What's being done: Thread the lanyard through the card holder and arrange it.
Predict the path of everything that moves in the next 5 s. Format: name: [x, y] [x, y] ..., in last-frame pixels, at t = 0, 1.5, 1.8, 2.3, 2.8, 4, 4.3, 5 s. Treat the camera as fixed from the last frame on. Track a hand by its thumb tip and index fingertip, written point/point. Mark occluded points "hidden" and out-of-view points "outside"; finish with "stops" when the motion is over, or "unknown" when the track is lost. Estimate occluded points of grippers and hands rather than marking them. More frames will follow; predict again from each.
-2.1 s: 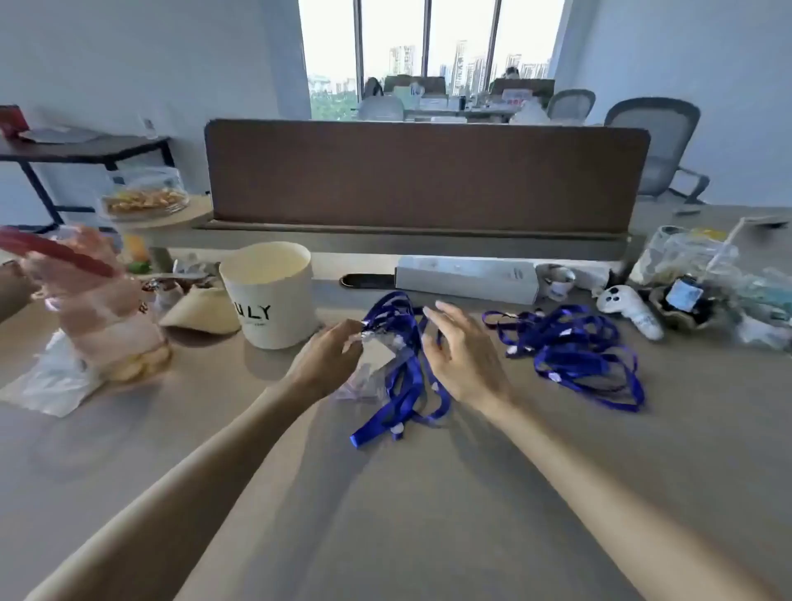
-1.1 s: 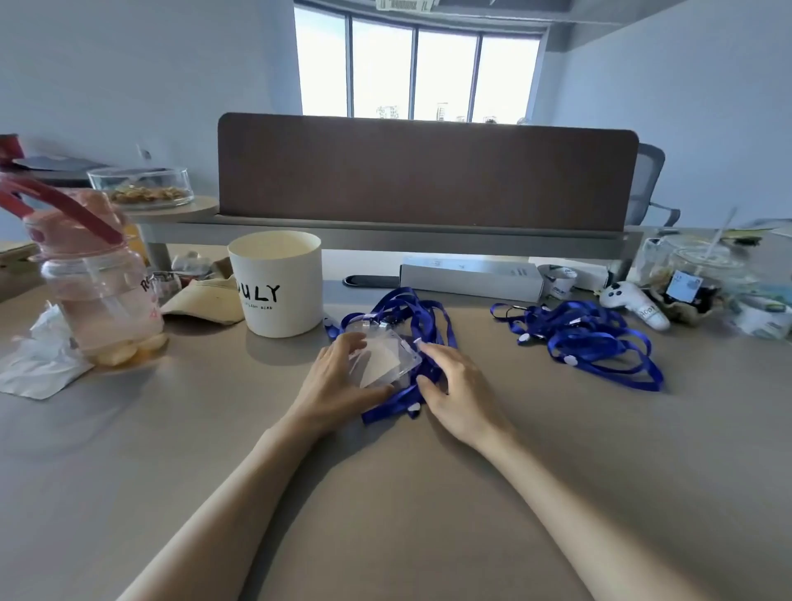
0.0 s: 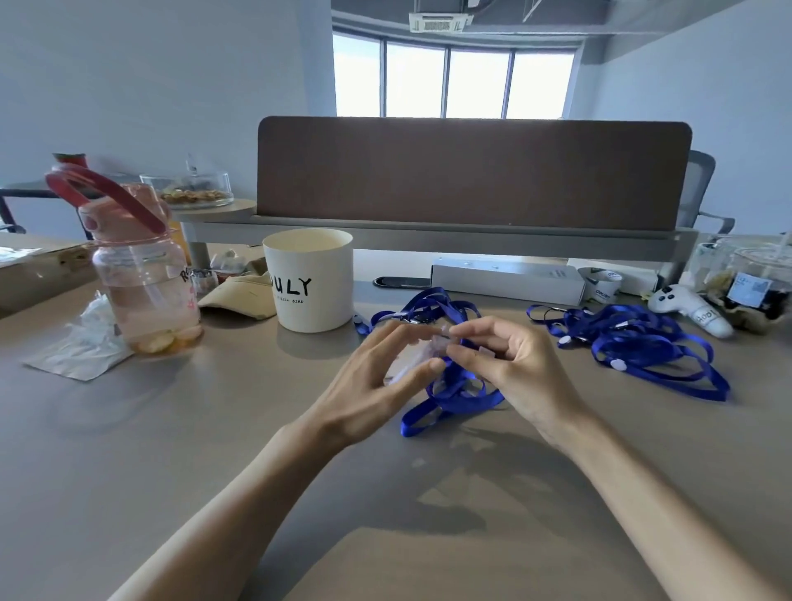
clear card holder with white card: [411, 359] [415, 365] [396, 339] [395, 343] [358, 354] [381, 376] stops
blue lanyard: [448, 397] [433, 405] [425, 406] [423, 402] [393, 404] [421, 313] [373, 351] [383, 334]
left hand: [439, 356]/[448, 333] [411, 347]/[396, 370] [405, 349]/[396, 371] [405, 343]/[405, 298] [400, 350]/[401, 318] [384, 341]/[388, 354] [345, 303]/[355, 295] [353, 315]/[365, 299]
right hand: [449, 353]/[449, 333] [428, 352]/[432, 345] [427, 352]/[426, 342] [442, 351]/[442, 342] [446, 344]/[445, 338] [494, 313]/[481, 317] [402, 378]/[395, 385] [415, 334]/[406, 315]

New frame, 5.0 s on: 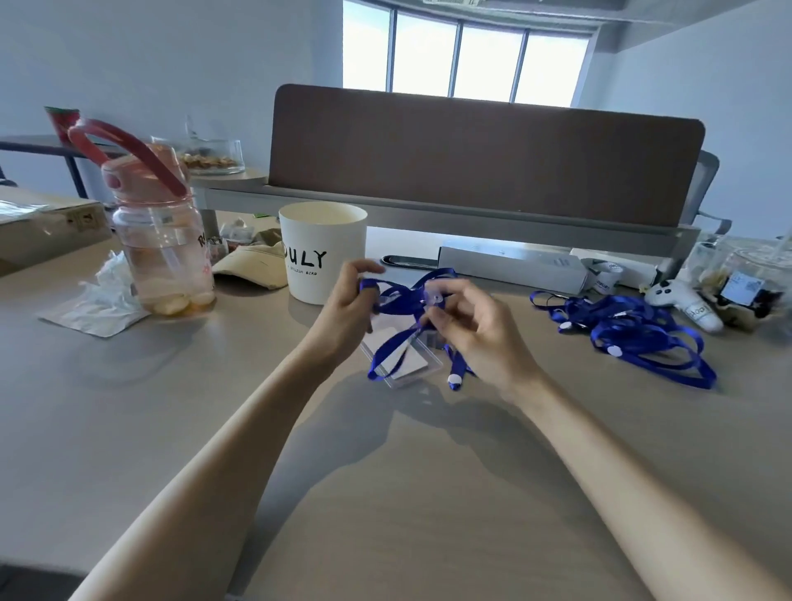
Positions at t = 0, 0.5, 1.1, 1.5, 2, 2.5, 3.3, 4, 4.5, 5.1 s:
blue lanyard: [396, 310] [353, 208] [330, 207] hidden hidden hidden hidden hidden hidden hidden
blue lanyard: [656, 353] [656, 353] [656, 353] [656, 353] [656, 353] [656, 353] [636, 355] [638, 271] [569, 338] [554, 365]
left hand: [371, 289]/[383, 274] [346, 202]/[345, 201] [316, 202]/[314, 202] [342, 196]/[351, 197] [481, 338]/[490, 337] [607, 345]/[597, 320] [587, 348]/[595, 337] [614, 243]/[631, 255] [537, 266]/[566, 276] [530, 288]/[531, 287]
right hand: [432, 310]/[424, 292] [380, 189]/[377, 194] [342, 216]/[342, 211] [372, 218]/[364, 203] [513, 338]/[503, 317] [624, 368]/[622, 352] [678, 333]/[663, 322] [718, 318]/[697, 288] [616, 331]/[600, 323] [577, 308]/[564, 306]

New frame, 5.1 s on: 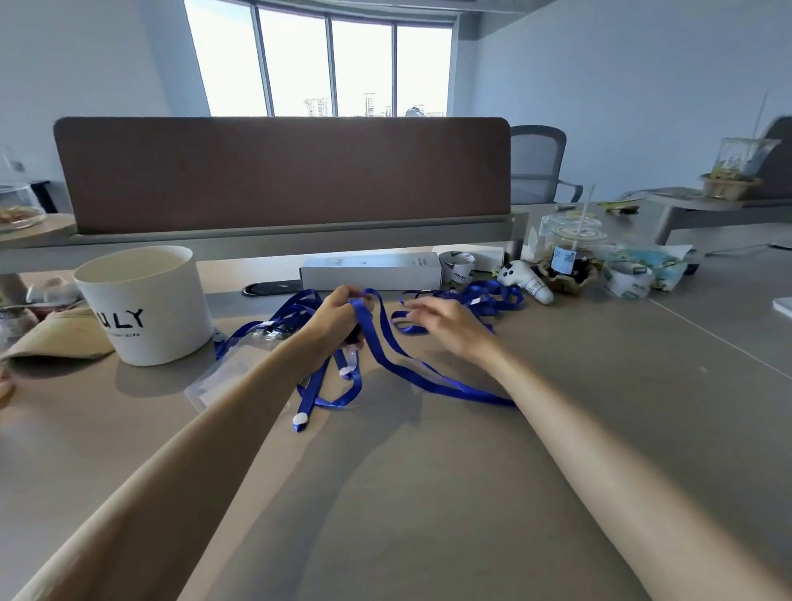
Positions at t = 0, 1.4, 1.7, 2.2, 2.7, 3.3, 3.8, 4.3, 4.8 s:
clear card holder with white card: [218, 385] [218, 385] [218, 385] [218, 385] [242, 415] [217, 428] [243, 401] [248, 425] [245, 429]
blue lanyard: [415, 369] [399, 365] [347, 357] [400, 393] [461, 406] [449, 408] [483, 417] [476, 422] [480, 425]
left hand: [367, 306]/[371, 304] [281, 352]/[281, 353] [278, 350]/[278, 356] [267, 361]/[262, 368] [267, 396]/[209, 364] [254, 411]/[190, 371] [263, 360]/[255, 377] [283, 371]/[258, 391] [277, 367]/[258, 390]
right hand: [414, 317]/[409, 313] [384, 336]/[379, 333] [289, 364]/[289, 358] [296, 365]/[296, 345] [295, 366]/[307, 371] [301, 372]/[302, 372] [340, 355]/[336, 357] [313, 384]/[315, 385] [307, 389]/[308, 388]

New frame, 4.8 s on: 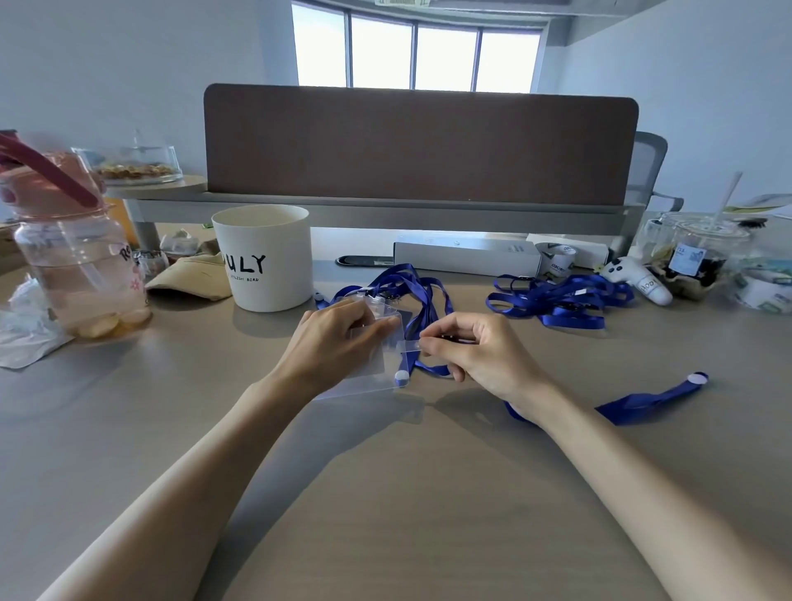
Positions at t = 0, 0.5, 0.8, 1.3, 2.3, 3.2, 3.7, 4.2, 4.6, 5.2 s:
clear card holder with white card: [365, 368] [370, 387] [367, 406] [375, 425] [383, 424] [378, 422] [381, 415] [379, 421] [401, 378] [631, 281]
blue lanyard: [594, 414] [592, 409] [589, 408] [585, 405] [576, 402] [568, 403] [568, 403] [573, 402] [588, 403] [756, 430]
left hand: [395, 316]/[370, 338] [391, 340]/[401, 337] [409, 350]/[410, 343] [412, 353]/[421, 359] [410, 350]/[421, 360] [405, 343]/[411, 357] [409, 335]/[418, 354] [409, 343]/[421, 363] [419, 350]/[420, 327] [594, 281]/[552, 272]
right hand: [423, 341]/[422, 341] [428, 332]/[431, 327] [423, 337]/[428, 333] [419, 325]/[429, 324] [418, 337]/[425, 331] [410, 341]/[419, 325] [415, 338]/[423, 330] [419, 349]/[422, 334] [454, 325]/[461, 321] [739, 298]/[770, 298]

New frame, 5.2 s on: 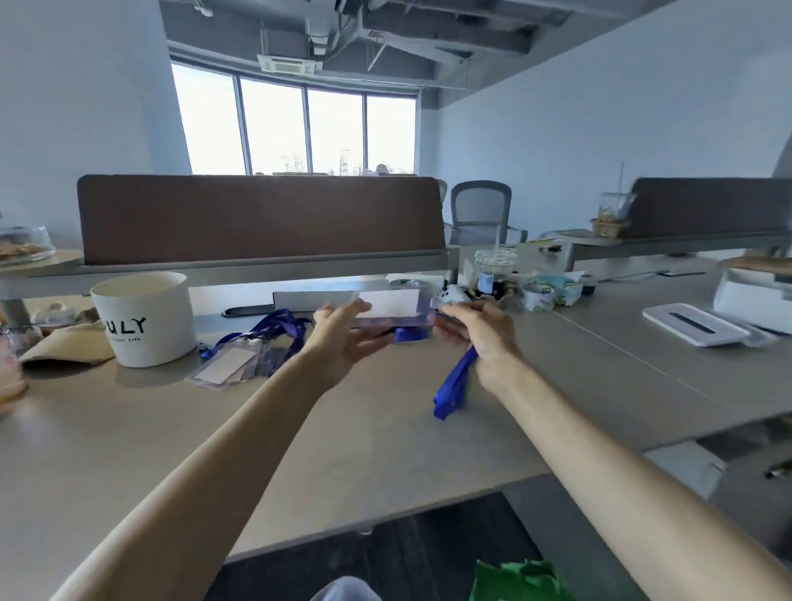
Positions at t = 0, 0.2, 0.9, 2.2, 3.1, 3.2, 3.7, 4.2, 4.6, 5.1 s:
clear card holder with white card: [390, 307] [467, 270] [613, 295] [618, 291] [530, 327] stops
blue lanyard: [455, 382] [531, 382] [688, 440] [682, 446] [599, 360] [643, 391] [645, 398] [675, 402] [678, 390] [649, 386]
left hand: [371, 310]/[358, 306] [454, 285]/[443, 285] [623, 320]/[605, 314] [621, 318]/[605, 310] [541, 335]/[538, 333] [540, 333]/[533, 327] [540, 326]/[533, 321] [576, 340]/[577, 330] [619, 366]/[599, 351] [597, 357]/[591, 351]
right hand: [440, 310]/[451, 309] [526, 292]/[536, 292] [695, 329]/[686, 355] [692, 373]/[669, 383] [598, 346]/[596, 360] [596, 344]/[592, 357] [595, 343]/[591, 355] [650, 355]/[648, 372] [699, 379]/[702, 403] [676, 377]/[673, 399]

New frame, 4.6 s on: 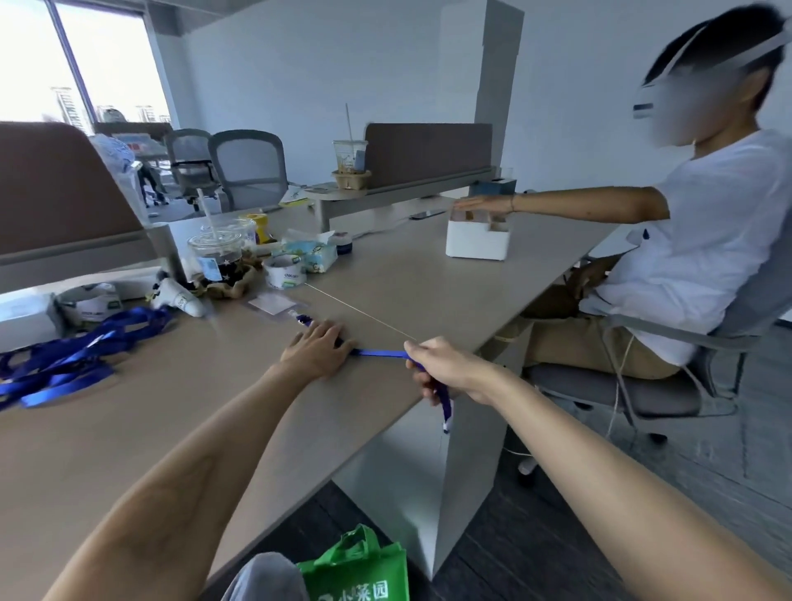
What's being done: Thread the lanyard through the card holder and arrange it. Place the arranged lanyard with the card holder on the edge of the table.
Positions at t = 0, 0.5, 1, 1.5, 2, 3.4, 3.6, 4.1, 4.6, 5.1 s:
blue lanyard: [396, 356] [365, 372] [163, 367] stops
left hand: [354, 339]/[340, 324] [312, 347]/[313, 337] outside outside outside outside outside outside outside outside
right hand: [407, 342]/[410, 367] [381, 352]/[385, 374] [21, 421]/[29, 433] outside outside outside outside outside outside outside

